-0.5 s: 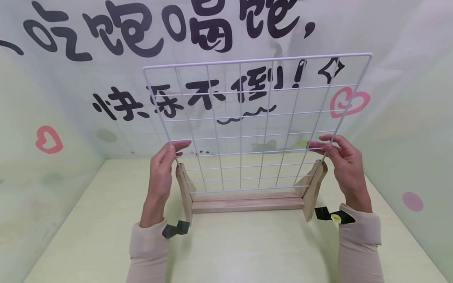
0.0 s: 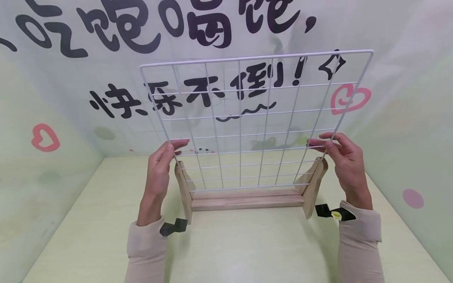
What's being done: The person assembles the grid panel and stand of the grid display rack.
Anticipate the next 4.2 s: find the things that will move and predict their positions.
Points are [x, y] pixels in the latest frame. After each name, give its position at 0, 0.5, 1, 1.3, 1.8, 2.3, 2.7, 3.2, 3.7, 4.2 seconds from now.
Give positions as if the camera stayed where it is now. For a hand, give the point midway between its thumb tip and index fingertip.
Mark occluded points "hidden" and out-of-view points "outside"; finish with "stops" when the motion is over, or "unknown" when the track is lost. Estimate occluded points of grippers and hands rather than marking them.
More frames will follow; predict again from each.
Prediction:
white wire grid panel: [253, 122] [252, 122] [253, 125] [253, 126] [253, 130] [254, 132] [254, 133] [253, 134] [254, 135] [254, 138]
right hand: [314, 140] [315, 141] [314, 143] [313, 144] [312, 147] [311, 148] stops

